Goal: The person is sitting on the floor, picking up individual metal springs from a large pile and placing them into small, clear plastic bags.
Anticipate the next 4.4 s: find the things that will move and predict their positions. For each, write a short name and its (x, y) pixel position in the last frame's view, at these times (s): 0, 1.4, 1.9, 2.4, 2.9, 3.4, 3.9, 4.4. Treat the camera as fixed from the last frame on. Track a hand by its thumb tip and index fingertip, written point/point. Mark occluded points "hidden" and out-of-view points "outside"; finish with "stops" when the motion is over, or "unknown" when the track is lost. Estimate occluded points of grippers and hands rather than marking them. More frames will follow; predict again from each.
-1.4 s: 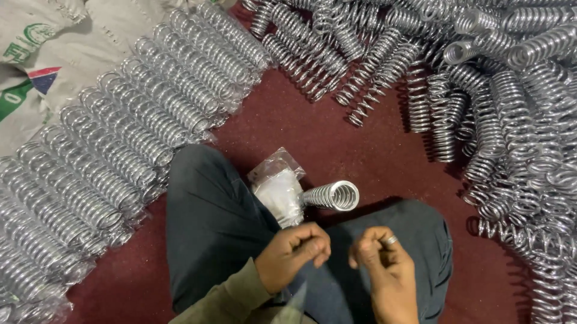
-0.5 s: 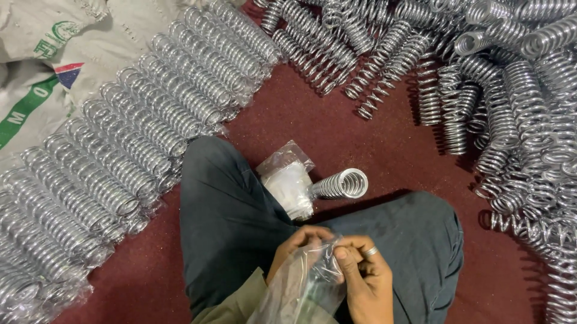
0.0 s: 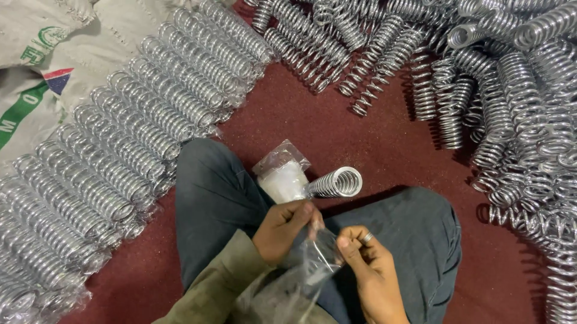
clear plastic bag: (293, 279) (344, 201) (351, 214) (337, 191) (330, 185) (332, 182) (367, 176) (355, 176)
left hand: (311, 203)/(315, 230) (309, 175)/(313, 183) (321, 193)/(326, 200) (315, 184)/(318, 191) (296, 183)/(305, 184) (310, 180)/(305, 184) (312, 187)/(316, 187) (313, 185)/(315, 188)
right hand: (341, 237)/(339, 247) (345, 177)/(342, 178) (349, 168)/(344, 175) (343, 171)/(339, 176) (338, 173)/(337, 180) (340, 173)/(338, 177) (418, 172)/(421, 180) (401, 179)/(409, 189)

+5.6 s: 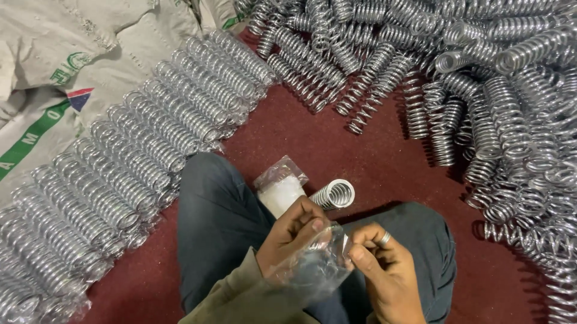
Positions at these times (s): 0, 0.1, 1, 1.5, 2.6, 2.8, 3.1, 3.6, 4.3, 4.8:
metal coil spring: (331, 196) (331, 196) (331, 196) (331, 196) (315, 222) (327, 240) (325, 230) (95, 190) hidden hidden
clear plastic bag: (311, 265) (313, 288) (311, 183) (330, 186) (313, 222) (325, 240) (323, 230) (95, 190) hidden hidden
left hand: (320, 222)/(323, 225) (319, 228)/(335, 242) (319, 182)/(320, 185) (300, 201)/(301, 196) (331, 216)/(342, 213) (341, 234)/(347, 238) (304, 244)/(292, 217) (126, 203)/(73, 182) (107, 220)/(66, 201) (265, 184)/(260, 175)
right hand: (352, 243)/(352, 255) (357, 242)/(353, 251) (344, 191)/(339, 195) (322, 195)/(326, 186) (311, 228)/(309, 229) (343, 236)/(354, 213) (337, 225)/(327, 216) (262, 290)/(254, 254) (314, 225)/(309, 205) (351, 152)/(362, 128)

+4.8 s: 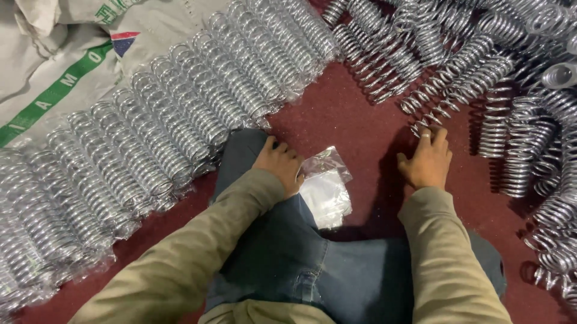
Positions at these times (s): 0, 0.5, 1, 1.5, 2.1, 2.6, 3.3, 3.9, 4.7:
metal coil spring: (462, 95) (436, 127) (394, 192) (377, 205) (379, 200) (379, 200) (379, 200) (379, 200) (377, 182)
clear plastic bag: (325, 176) (324, 174) (320, 178) (339, 179) (363, 317) (347, 309) (381, 247) (371, 192) (377, 174)
left hand: (301, 175)/(296, 164) (317, 164)/(308, 147) (312, 159)/(311, 140) (337, 160)/(339, 161) (368, 267)/(366, 263) (368, 265)/(369, 268) (385, 177)/(386, 185) (346, 188)/(344, 190) (374, 210)/(364, 184)
right hand: (401, 158)/(420, 134) (389, 180)/(407, 160) (410, 179)/(428, 197) (386, 208)/(440, 204) (383, 263)/(388, 267) (398, 268)/(397, 276) (414, 195)/(406, 199) (371, 201)/(376, 194) (360, 218)/(366, 197)

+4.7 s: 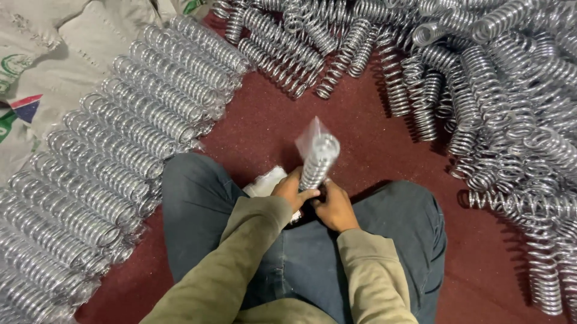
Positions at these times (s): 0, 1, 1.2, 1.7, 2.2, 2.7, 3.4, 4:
metal coil spring: (317, 164) (330, 241) (317, 238) (123, 119) (109, 128) (108, 125) (106, 130) (106, 130)
clear plastic bag: (316, 157) (329, 243) (316, 240) (121, 120) (108, 128) (108, 124) (106, 130) (106, 130)
metal coil spring: (343, 59) (343, 59) (343, 59) (343, 59) (343, 59) (344, 58) (316, 131) (316, 193)
left hand: (324, 189)/(310, 170) (340, 233)/(350, 232) (333, 242)/(325, 220) (173, 142)/(172, 124) (170, 151)/(151, 140) (169, 148)/(153, 142) (252, 183)/(252, 171) (258, 176)/(259, 174)
right hand: (316, 201)/(316, 181) (335, 234)/(346, 200) (320, 231)/(323, 202) (288, 245)/(283, 225) (294, 207)/(290, 192) (326, 111)/(332, 89) (308, 183)/(314, 165) (302, 187)/(322, 175)

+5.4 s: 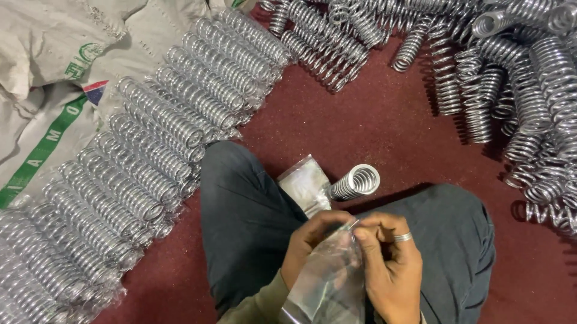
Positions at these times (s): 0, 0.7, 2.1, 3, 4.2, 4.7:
metal coil spring: (354, 184) (354, 184) (342, 199) (356, 214) (108, 135) (144, 133)
clear plastic bag: (329, 279) (332, 256) (339, 199) (356, 214) (108, 135) (144, 133)
left hand: (351, 249)/(351, 222) (335, 184)/(335, 197) (345, 194)/(347, 194) (373, 208)/(371, 214) (158, 152)/(93, 152) (263, 169)/(262, 163)
right hand: (361, 231)/(363, 227) (363, 206)/(361, 211) (355, 215)/(351, 196) (350, 218)/(360, 223) (310, 272)/(303, 238) (333, 157)/(327, 142)

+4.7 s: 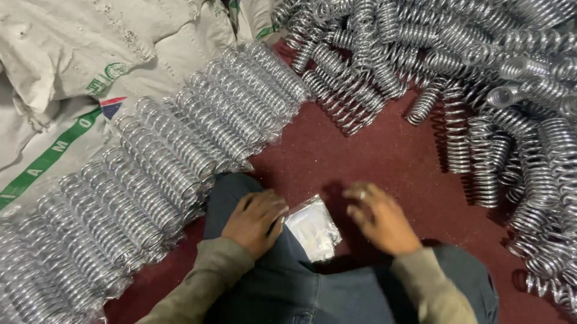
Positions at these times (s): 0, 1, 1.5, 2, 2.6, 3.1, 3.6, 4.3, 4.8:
metal coil spring: (330, 103) (334, 113) (342, 144) (362, 220) (386, 248) (381, 244) stops
clear plastic bag: (312, 229) (312, 229) (312, 229) (314, 224) (333, 244) outside outside (388, 280) (351, 228)
metal coil spring: (344, 95) (352, 108) (359, 134) (356, 163) stops
metal coil spring: (353, 82) (353, 82) (366, 107) (358, 119) stops
left hand: (277, 213)/(277, 206) (289, 212)/(284, 212) (289, 210)/(283, 212) (308, 215)/(293, 202) (316, 230)/(313, 232) (370, 323)/(368, 306) (378, 317)/(378, 310) (365, 220)/(369, 227) (345, 234)/(346, 233)
right hand: (349, 209)/(344, 193) (344, 166)/(346, 140) (363, 194)/(363, 176) (358, 238)/(377, 228) (357, 271)/(383, 226) (375, 315)/(377, 318) (406, 313)/(408, 323) (405, 226)/(399, 234) (370, 231)/(366, 234)

